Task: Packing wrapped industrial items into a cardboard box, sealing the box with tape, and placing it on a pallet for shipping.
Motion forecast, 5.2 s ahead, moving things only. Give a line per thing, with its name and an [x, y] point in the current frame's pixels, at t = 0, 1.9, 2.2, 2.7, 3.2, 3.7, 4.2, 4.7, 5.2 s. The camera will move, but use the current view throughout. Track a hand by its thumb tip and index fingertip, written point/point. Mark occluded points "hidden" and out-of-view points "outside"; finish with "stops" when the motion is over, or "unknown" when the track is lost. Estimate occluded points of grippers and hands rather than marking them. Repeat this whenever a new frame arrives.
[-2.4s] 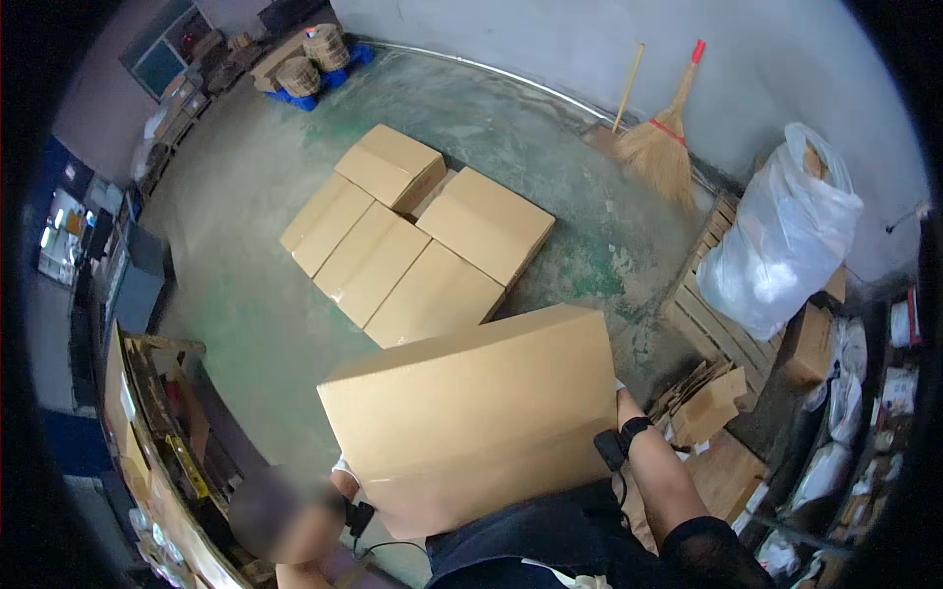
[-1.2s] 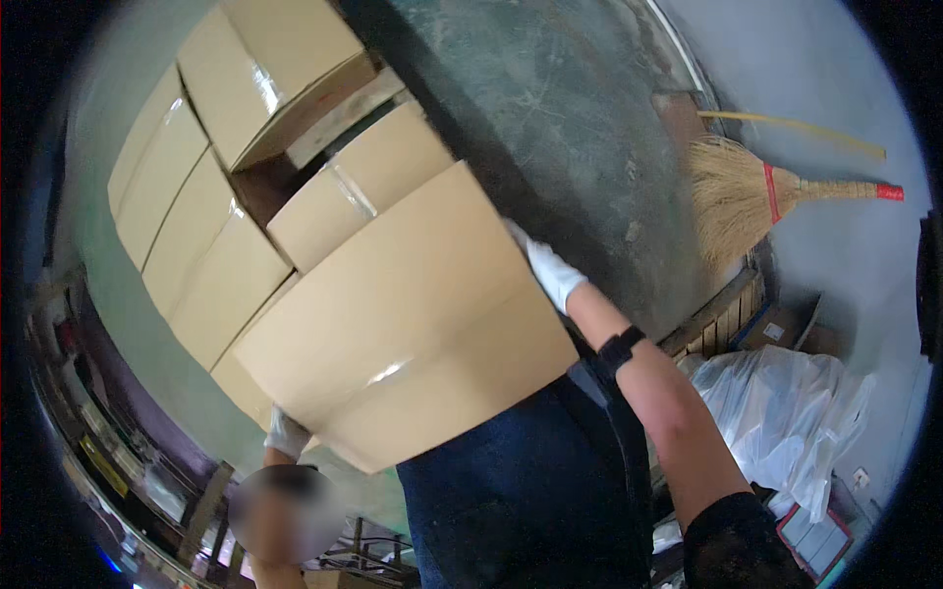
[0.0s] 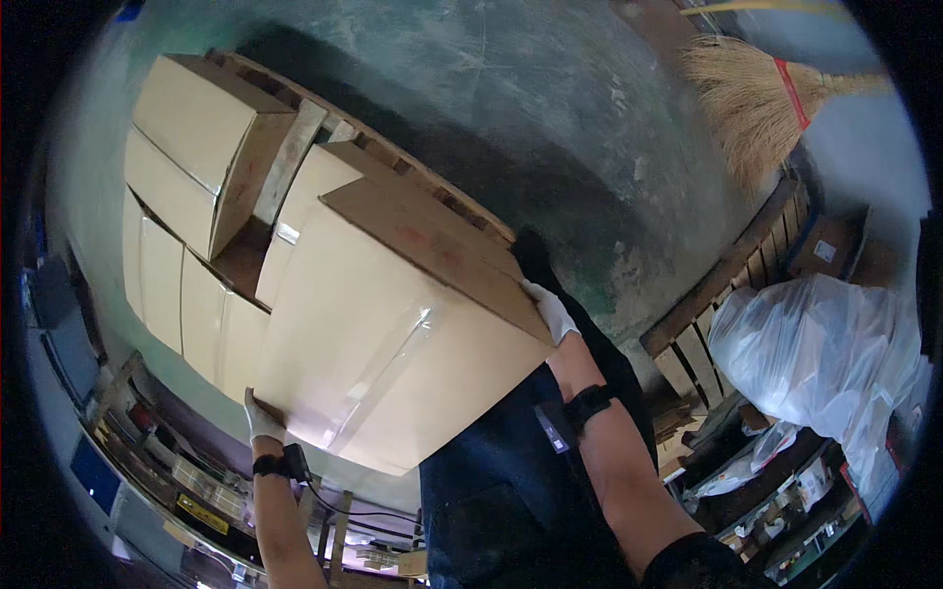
sealed cardboard box: [395, 331] [351, 351] stops
left hand: [245, 387]/[261, 379] [410, 479]/[421, 472] [453, 472]/[457, 458] [492, 331]/[489, 342] unknown
right hand: [520, 280]/[503, 283] [596, 444]/[602, 407] [703, 384]/[693, 358] [732, 15]/[707, 40] unknown

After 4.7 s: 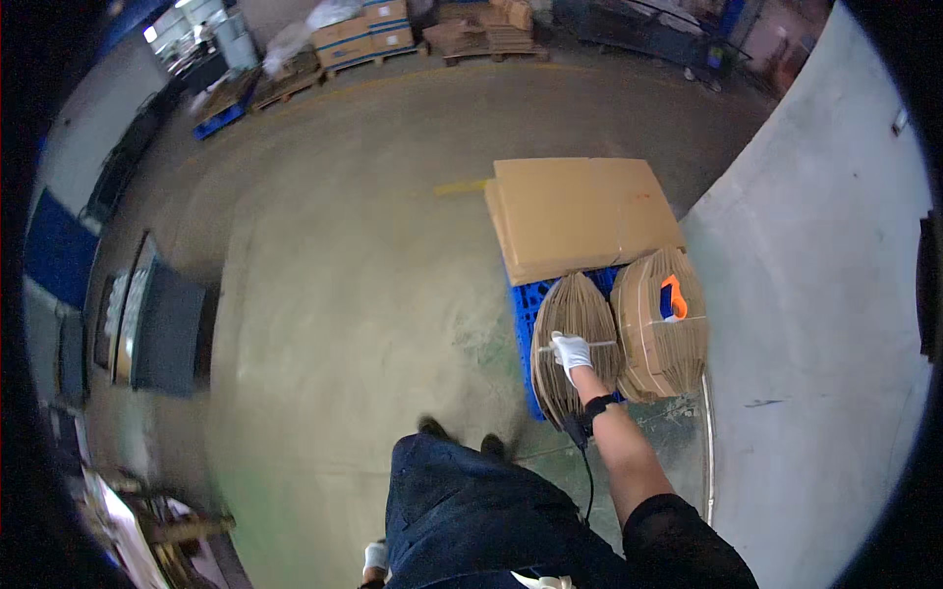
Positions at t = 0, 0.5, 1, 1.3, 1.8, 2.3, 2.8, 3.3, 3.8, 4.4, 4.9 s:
bundle of flattened cartons: [584, 214] [584, 214] [575, 211] [581, 219] [579, 219] [557, 153] [430, 190] [409, 298] [458, 345] [515, 350] [515, 357]
white plastic strap: hidden [612, 188] [600, 181] [604, 187] [604, 182] [561, 110] [452, 127] [435, 275] [460, 361] [543, 344] [543, 344]
left hand: [389, 542]/[389, 540] [318, 313]/[323, 316] [353, 237]/[352, 253] [385, 206]/[381, 223] [384, 211]/[381, 230] [395, 199]/[393, 217] [330, 129]/[347, 141] [377, 174]/[377, 188] [440, 224]/[437, 228] [468, 317]/[467, 321] [510, 339]/[512, 323]
right hand: [547, 333]/[547, 339] [594, 246]/[596, 256] [614, 236]/[622, 240] [617, 242]/[620, 245] [610, 233]/[610, 242] [547, 145]/[552, 158] [428, 152]/[422, 161] [417, 275]/[406, 286] [502, 362]/[496, 363] [593, 360]/[574, 367] [661, 439]/[655, 436]

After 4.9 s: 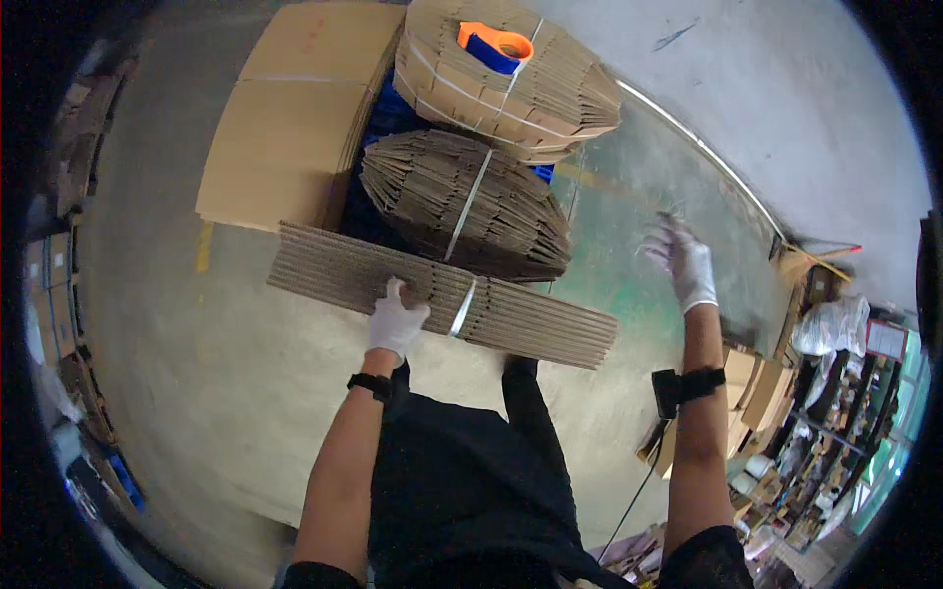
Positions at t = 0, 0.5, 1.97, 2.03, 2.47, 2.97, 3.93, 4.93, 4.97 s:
bundle of flattened cartons: [445, 299] [423, 285] [423, 285] [423, 285] [423, 285] [423, 285] [449, 275] [459, 287] [459, 289]
orange and blue tape dispenser: [494, 47] [494, 47] [550, 305] [522, 306] [540, 353] [553, 379] [602, 323] [627, 305] [628, 304]
white plastic strap: [464, 306] [464, 306] [469, 296] [462, 300] [464, 303] [445, 338] [417, 389] stops
left hand: [424, 310]/[401, 291] [459, 527]/[460, 518] [477, 313]/[472, 313] [471, 315]/[468, 318] [474, 319]/[466, 325] [460, 346]/[458, 348] [486, 358]/[481, 335] [498, 362]/[502, 331] [496, 369]/[499, 339]
right hand: [676, 223]/[661, 219] [881, 187]/[874, 171] [563, 332]/[575, 314] [534, 329]/[556, 315] [542, 363]/[540, 337] [564, 399]/[578, 378] [583, 340]/[584, 337] [599, 316]/[616, 326] [600, 317]/[616, 328]

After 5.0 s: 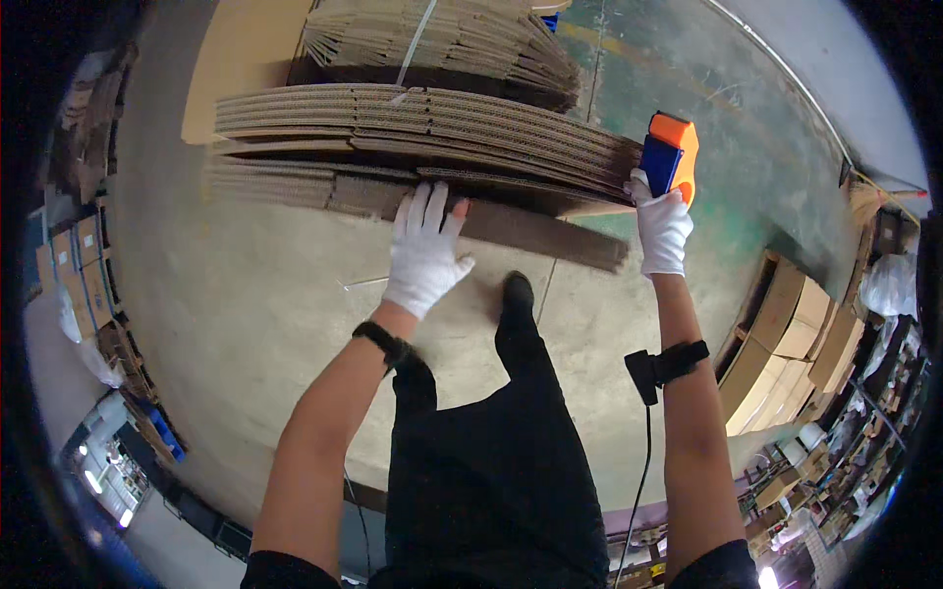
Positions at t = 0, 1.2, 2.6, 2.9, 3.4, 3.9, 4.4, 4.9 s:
bundle of flattened cartons: [427, 155] [413, 219] [405, 198] [342, 222] [366, 251] [476, 143] stops
orange and blue tape dispenser: [669, 155] [616, 269] [666, 333] [549, 200] hidden [138, 199] [614, 268] [644, 183]
left hand: [468, 253]/[462, 202] [447, 322]/[446, 297] [348, 304]/[345, 224] [110, 301]/[118, 278] [151, 333]/[154, 309] [268, 244]/[267, 212] [469, 220]/[461, 170] [476, 222]/[477, 172]
right hand: [628, 177]/[658, 202] [590, 294]/[611, 298] [659, 313]/[649, 312] [531, 195]/[516, 192] unknown

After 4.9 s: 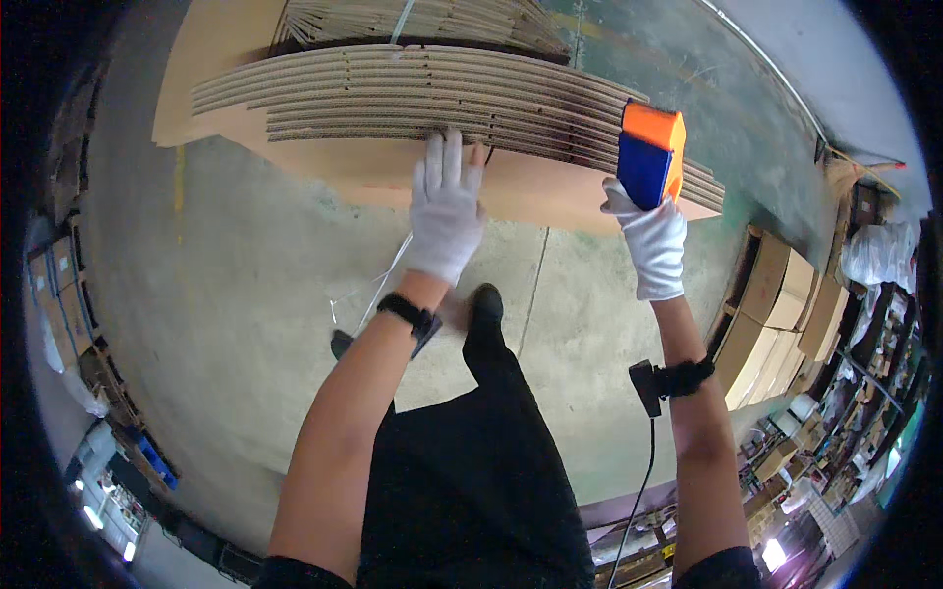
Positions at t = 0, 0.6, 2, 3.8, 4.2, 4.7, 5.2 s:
orange and blue tape dispenser: [650, 155] [625, 230] [356, 268] [287, 319] [295, 321] [472, 333] [476, 314]
folding cardboard carton: [494, 180] [453, 261] [306, 332] [270, 324] [305, 305] [313, 312] [307, 313]
left hand: [476, 202]/[477, 148] [420, 257]/[394, 224] [314, 426]/[299, 398] [259, 296]/[261, 292] [279, 302]/[273, 289] [404, 332]/[379, 296] [449, 322]/[458, 309]
right hand: [611, 190]/[628, 196] [626, 251]/[636, 231] [366, 286]/[375, 276] [284, 337]/[316, 334] [298, 336]/[330, 334] [466, 345]/[495, 337] [473, 316]/[485, 322]

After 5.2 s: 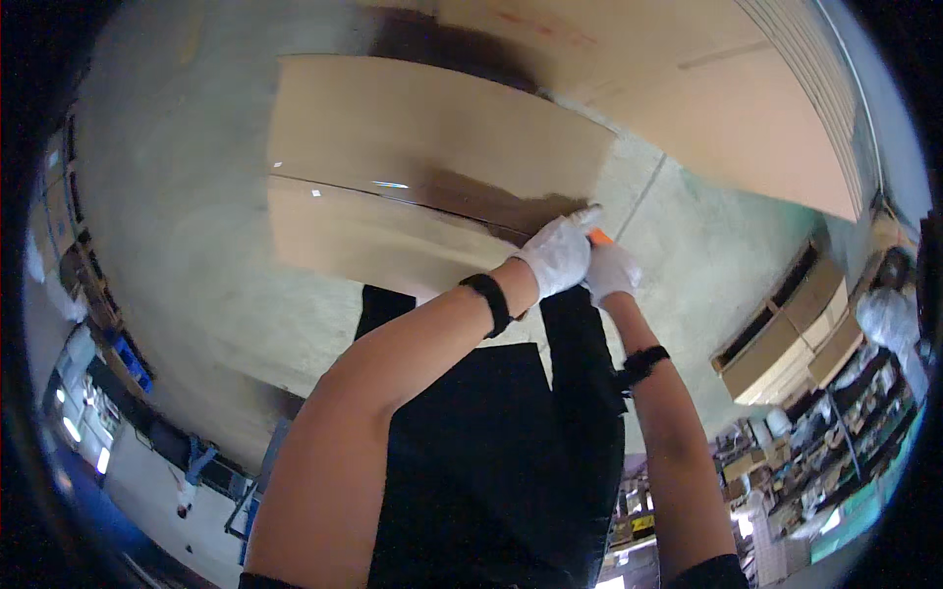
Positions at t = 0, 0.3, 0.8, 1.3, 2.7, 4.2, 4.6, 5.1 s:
orange and blue tape dispenser: [598, 240] [647, 189] [313, 309] [611, 204] [741, 235] [583, 157] [524, 216] [489, 208]
folding cardboard carton: [427, 177] [388, 173] [212, 301] [210, 321] stops
folding cardboard carton: [685, 91] [685, 91] [685, 91] [685, 91] [504, 216] [500, 178] [502, 172] [494, 171]
left hand: [598, 245]/[610, 231] [298, 135]/[294, 151] [213, 403]/[222, 391] [520, 148]/[518, 108] [299, 193]/[289, 177] [467, 218]/[369, 171] [477, 212]/[444, 153] [392, 186]/[402, 177]
right hand: [597, 242]/[603, 252] [602, 196]/[597, 194] [313, 335]/[341, 325] [572, 237]/[579, 236] [691, 270]/[708, 275] [540, 195]/[576, 168] [525, 235]/[539, 240] [494, 246]/[524, 238]

